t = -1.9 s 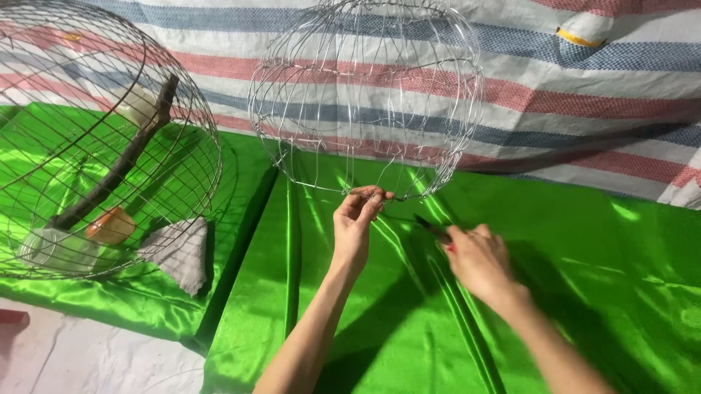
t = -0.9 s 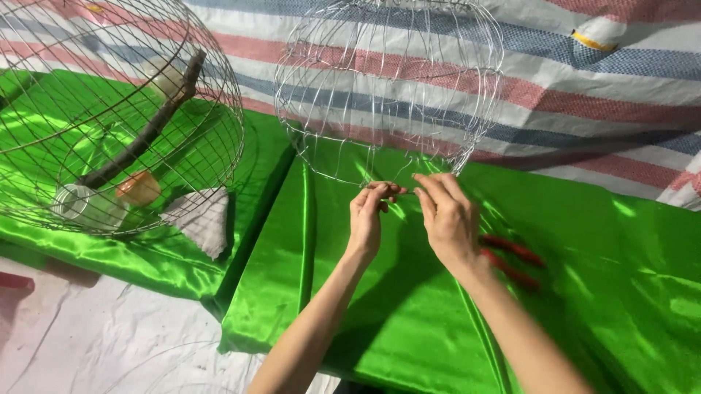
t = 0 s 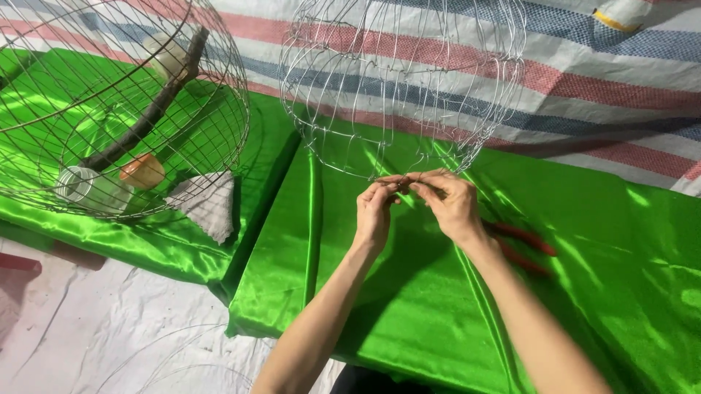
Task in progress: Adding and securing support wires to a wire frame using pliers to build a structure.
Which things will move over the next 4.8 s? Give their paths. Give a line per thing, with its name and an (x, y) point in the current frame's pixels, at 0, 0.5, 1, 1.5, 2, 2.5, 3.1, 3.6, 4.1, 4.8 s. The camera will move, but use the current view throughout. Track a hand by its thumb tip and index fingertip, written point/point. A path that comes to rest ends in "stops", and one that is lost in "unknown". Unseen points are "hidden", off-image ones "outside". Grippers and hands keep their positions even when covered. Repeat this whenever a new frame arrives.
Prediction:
left hand: (394, 185)/(401, 185) (389, 183)/(390, 177) (402, 184)/(414, 180) (406, 182)/(415, 177) (404, 183)/(408, 184) (409, 169)/(414, 177) (399, 181)/(402, 200) (395, 185)/(406, 207) (398, 185)/(406, 211) (403, 188)/(411, 211)
right hand: (412, 187)/(410, 181) (414, 186)/(412, 187) (418, 183)/(414, 185) (418, 178)/(417, 181) (418, 174)/(418, 180) (424, 174)/(419, 180) (416, 193)/(416, 196) (415, 191)/(414, 195) (414, 189)/(414, 193) (417, 190)/(416, 189)

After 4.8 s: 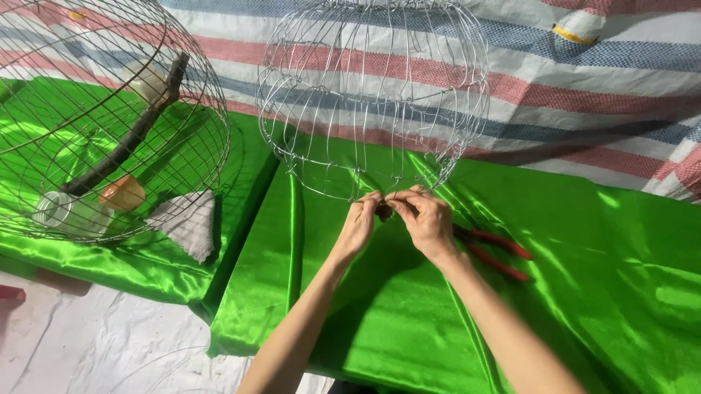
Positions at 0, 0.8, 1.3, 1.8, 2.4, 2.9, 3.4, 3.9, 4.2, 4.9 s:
left hand: (379, 199)/(387, 222) (382, 194)/(383, 225) (384, 195)/(379, 229) (380, 196)/(390, 222) (381, 193)/(392, 219) (380, 190)/(394, 217) (375, 188)/(381, 195) (372, 186)/(377, 192) (370, 187)/(375, 191) (370, 192)/(368, 189)
right hand: (390, 201)/(389, 200) (390, 205)/(386, 195) (388, 207)/(387, 196) (390, 206)/(389, 196) (392, 207)/(385, 192) (386, 201)/(383, 191) (392, 198)/(386, 177) (390, 200)/(385, 185) (388, 201)/(384, 185) (388, 206)/(381, 194)

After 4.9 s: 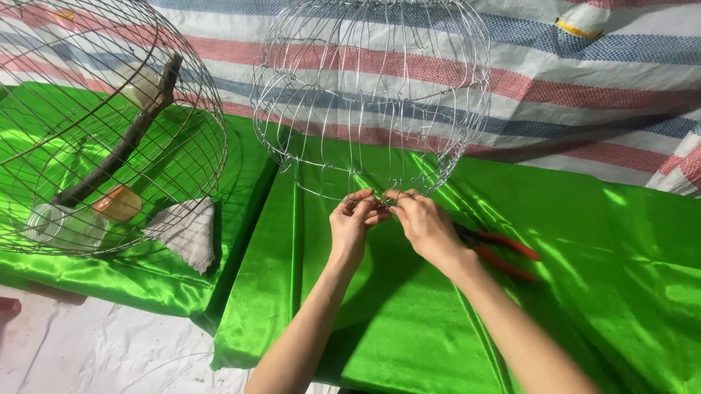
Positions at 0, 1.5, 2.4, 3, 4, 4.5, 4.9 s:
left hand: (374, 197)/(372, 193) (370, 197)/(384, 205) (369, 197)/(380, 205) (374, 193)/(389, 208) (374, 193)/(389, 212) (369, 194)/(383, 213) (368, 193)/(383, 209)

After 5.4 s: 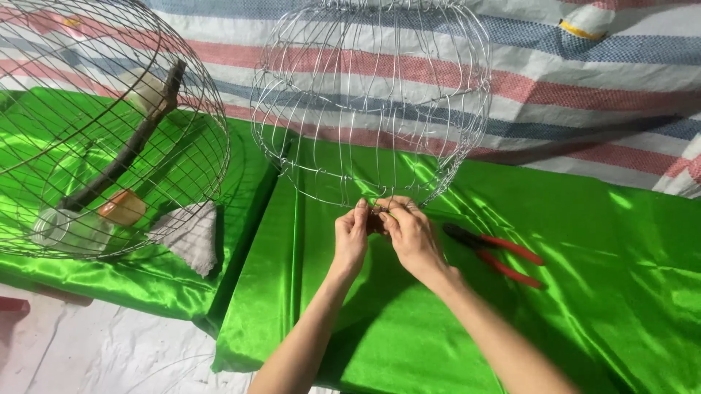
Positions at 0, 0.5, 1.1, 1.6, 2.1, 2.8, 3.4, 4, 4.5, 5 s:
red-handled pliers: (493, 251) (493, 251) (493, 251) (493, 251) (493, 251) (493, 251) (483, 247) (483, 248) (446, 266) (437, 253)
left hand: (367, 197)/(384, 215) (365, 194)/(384, 216) (363, 196)/(383, 215) (361, 199)/(382, 219) (358, 205)/(381, 211) (356, 203)/(379, 207) (354, 204)/(372, 209) (358, 203)/(377, 211) stops
right hand: (385, 216)/(378, 203) (381, 216)/(375, 215) (384, 216)/(376, 205) (386, 220)/(372, 211) (382, 224)/(376, 216) (407, 243)/(401, 207) (483, 263)/(485, 239) (502, 279)/(492, 246) (447, 280)/(442, 261) (437, 267)/(430, 258)

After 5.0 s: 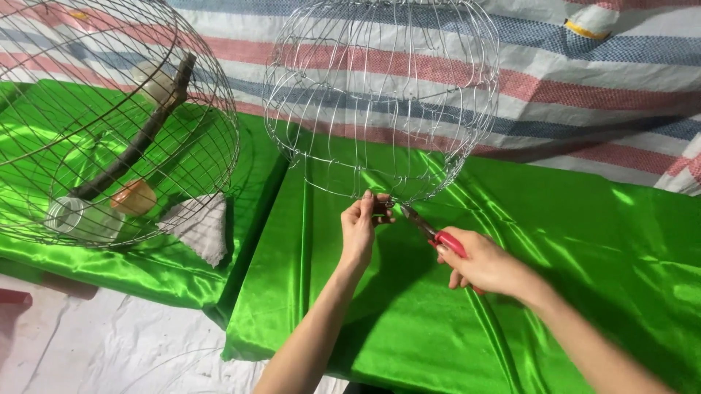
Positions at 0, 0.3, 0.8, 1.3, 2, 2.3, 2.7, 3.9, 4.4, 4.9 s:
red-handled pliers: (444, 242) (441, 225) (440, 223) (438, 224) (440, 234) (443, 231) (444, 228) (422, 236) (416, 242) (429, 246)
right hand: (444, 255)/(436, 248) (449, 244)/(446, 237) (447, 244)/(444, 237) (443, 241)/(440, 231) (438, 240)/(436, 243) (436, 232)/(436, 237) (437, 227)/(438, 235) (415, 257)/(416, 251) (406, 253)/(415, 240) (423, 261)/(423, 246)

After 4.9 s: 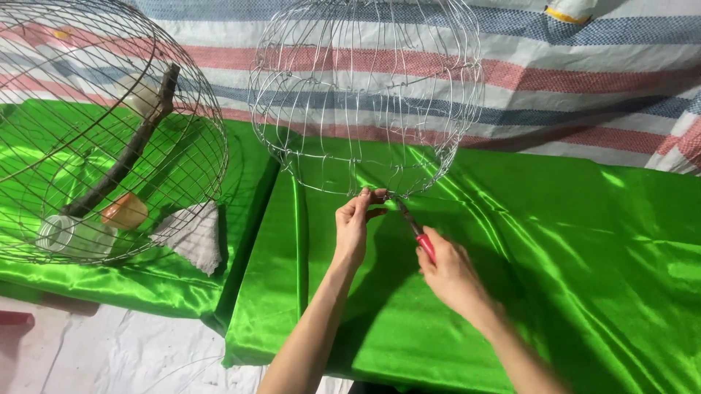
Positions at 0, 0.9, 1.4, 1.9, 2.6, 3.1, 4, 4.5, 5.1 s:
red-handled pliers: (423, 241) (432, 222) (428, 225) (428, 225) (502, 254) (519, 264) stops
left hand: (366, 189)/(382, 192) (366, 190)/(384, 194) (365, 191)/(383, 195) (375, 195)/(386, 193) (367, 205)/(383, 208) (364, 197)/(379, 198) stops
right hand: (419, 256)/(418, 241) (441, 245)/(438, 213) (431, 237)/(436, 219) (428, 236)/(434, 219) (503, 277)/(513, 250) (404, 208)/(406, 195) (411, 202)/(403, 195) (412, 204)/(406, 197) (408, 198)/(405, 198)

